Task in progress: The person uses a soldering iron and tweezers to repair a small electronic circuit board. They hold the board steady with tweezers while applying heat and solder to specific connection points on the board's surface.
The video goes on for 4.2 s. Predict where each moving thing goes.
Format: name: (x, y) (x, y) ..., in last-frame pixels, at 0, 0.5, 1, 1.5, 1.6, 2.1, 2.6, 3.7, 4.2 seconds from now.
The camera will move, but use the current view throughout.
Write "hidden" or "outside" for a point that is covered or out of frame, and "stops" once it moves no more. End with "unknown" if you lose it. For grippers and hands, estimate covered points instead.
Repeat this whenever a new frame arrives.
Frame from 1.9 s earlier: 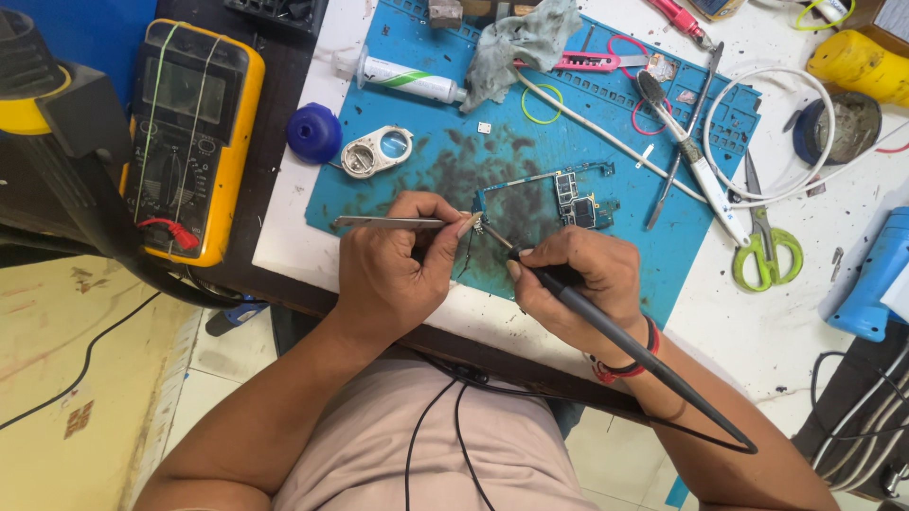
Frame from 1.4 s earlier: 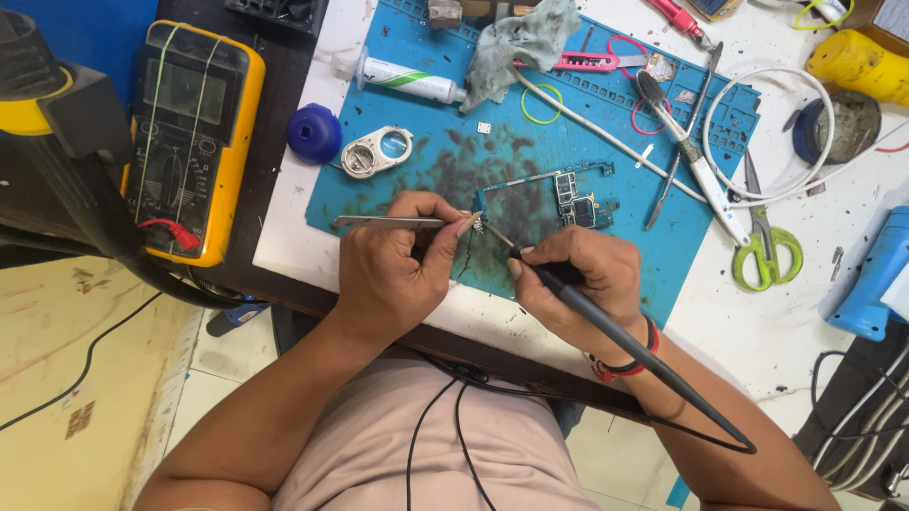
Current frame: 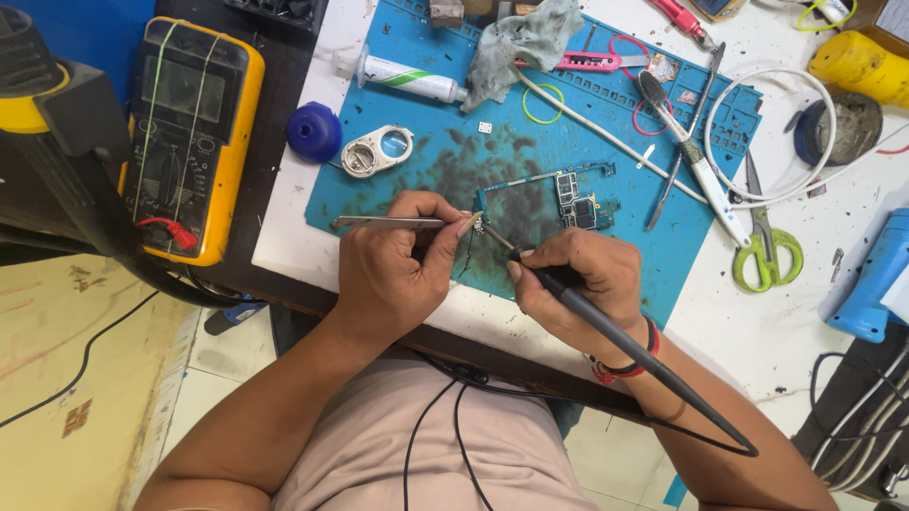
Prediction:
black soldering iron: (592, 314) (592, 314) (592, 314) (594, 314) (594, 314) (595, 316) (594, 316) (575, 327) (585, 320)

